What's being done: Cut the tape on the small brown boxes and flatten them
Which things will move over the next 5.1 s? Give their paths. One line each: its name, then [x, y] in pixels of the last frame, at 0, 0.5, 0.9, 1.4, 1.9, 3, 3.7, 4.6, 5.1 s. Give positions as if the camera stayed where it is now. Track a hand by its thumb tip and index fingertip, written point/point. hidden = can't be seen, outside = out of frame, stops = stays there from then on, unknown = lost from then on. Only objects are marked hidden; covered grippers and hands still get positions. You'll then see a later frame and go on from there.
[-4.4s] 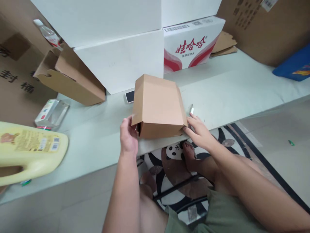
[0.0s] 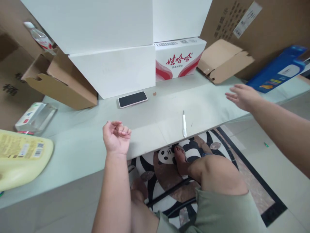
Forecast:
small brown cardboard box: [224, 61] [208, 63] stops
small brown cardboard box: [62, 83] [62, 83] [62, 83] [62, 83] [68, 85] [150, 125] [153, 129] [149, 101] [164, 115]
left hand: [110, 114]/[119, 124] [110, 117]/[117, 126] [110, 131]/[102, 131] [78, 142]/[74, 142] [75, 140]/[73, 141] [110, 122]/[114, 124] [128, 121]/[126, 114] [119, 122]/[132, 121] [147, 126]/[145, 128]
right hand: [228, 90]/[233, 87] [206, 112]/[206, 106] [206, 114]/[205, 113] [122, 103]/[116, 97] [70, 97]/[70, 99] [179, 129]/[173, 126] [185, 129]/[177, 128] [179, 137]/[175, 113] [182, 128]/[174, 118]

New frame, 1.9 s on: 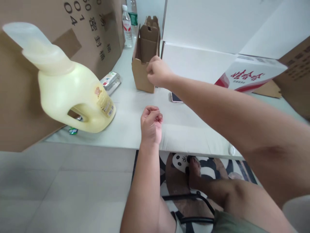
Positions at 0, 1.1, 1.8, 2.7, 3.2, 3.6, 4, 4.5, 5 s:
small brown cardboard box: [146, 63] [214, 125] [213, 130] [215, 102] [226, 121] [213, 124] [210, 123] [215, 125] [217, 125]
white utility knife: [232, 150] [232, 150] [232, 150] [232, 150] [232, 150] [232, 150] [235, 135] [306, 164] [302, 171]
left hand: [161, 111]/[153, 112] [199, 108]/[192, 111] [202, 114]/[202, 107] [193, 111]/[191, 114] [205, 125]/[196, 126] [223, 124]/[228, 122] [218, 124]/[224, 122] [220, 130]/[227, 126] [225, 131]/[229, 126]
right hand: [149, 74]/[148, 75] [250, 141]/[243, 135] [260, 144]/[246, 139] [250, 148]/[244, 124] [257, 142]/[241, 128] [247, 138]/[232, 128] [234, 144]/[225, 136] [285, 161]/[284, 155] [279, 168]/[273, 159]

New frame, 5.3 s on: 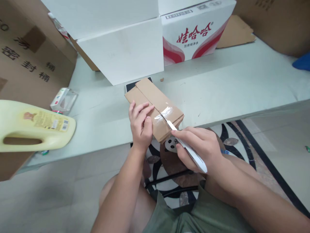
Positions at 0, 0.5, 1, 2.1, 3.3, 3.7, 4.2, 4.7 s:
small brown cardboard box: [155, 109] [156, 110] [154, 110] [154, 110] [147, 97] [154, 108] [145, 125] [144, 116]
white utility knife: [188, 147] [194, 150] [203, 121] [217, 120] [185, 101] stops
left hand: [146, 115]/[155, 108] [147, 116]/[155, 109] [146, 117]/[152, 109] [144, 118]/[152, 109] [124, 119]/[120, 112] [131, 121]/[131, 121] unknown
right hand: [178, 142]/[171, 135] [184, 144]/[174, 143] [194, 121]/[191, 113] [197, 121]/[196, 110] [170, 119]/[173, 104] [183, 104]/[184, 109] [184, 108]/[185, 112] [183, 105]/[186, 104]

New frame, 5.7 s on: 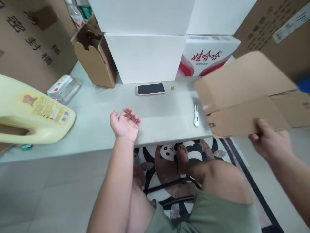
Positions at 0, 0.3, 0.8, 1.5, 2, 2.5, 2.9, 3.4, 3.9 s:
small brown cardboard box: [249, 97] [262, 57] hidden hidden hidden hidden hidden hidden hidden
small brown cardboard box: [95, 58] [95, 58] [95, 58] [95, 58] [98, 70] [165, 121] [172, 114] [173, 113] [175, 115]
left hand: [116, 108]/[127, 111] [119, 106]/[130, 110] [110, 109]/[121, 113] [97, 113]/[100, 116] [86, 119]/[89, 120] [114, 115]/[132, 112] [134, 108]/[147, 114] [149, 107]/[143, 102] [155, 111]/[153, 98]
right hand: [252, 119]/[260, 123] [263, 90]/[265, 90] [214, 120]/[215, 115] [117, 98]/[109, 90] [109, 86]/[108, 89] [181, 131]/[182, 120] [197, 131]/[196, 118] [198, 127]/[200, 114] [201, 123]/[208, 106]

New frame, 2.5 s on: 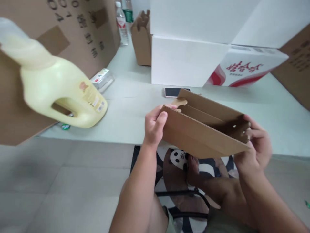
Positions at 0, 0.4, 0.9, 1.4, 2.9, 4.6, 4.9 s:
small brown cardboard box: [206, 126] [209, 120] [208, 119] [210, 122] [200, 118] [216, 117] [225, 116]
left hand: [166, 110]/[176, 111] [181, 107]/[186, 115] [190, 109]/[182, 102] [194, 114]/[193, 101] [183, 108]/[182, 102] [198, 118]/[195, 115] [221, 132]/[222, 120]
right hand: [227, 140]/[228, 129] [237, 144]/[238, 129] [239, 139]/[243, 126] [243, 136]/[254, 118] [246, 135]/[252, 118] [238, 141]/[238, 124] [236, 141]/[232, 123]

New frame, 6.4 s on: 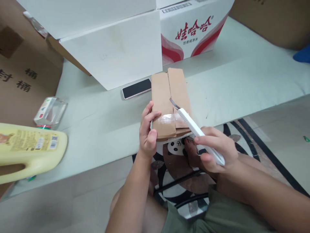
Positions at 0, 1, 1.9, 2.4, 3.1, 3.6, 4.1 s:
small brown cardboard box: [170, 105] [171, 103] [173, 103] [179, 105] [168, 96] [161, 100] [164, 101]
white utility knife: [199, 133] hidden [215, 149] [214, 168] [206, 112] [196, 113] [200, 101]
left hand: [154, 130]/[161, 114] [158, 131]/[163, 114] [163, 132]/[166, 115] [155, 130]/[165, 114] [144, 119]/[148, 109] [134, 118]/[131, 108] unknown

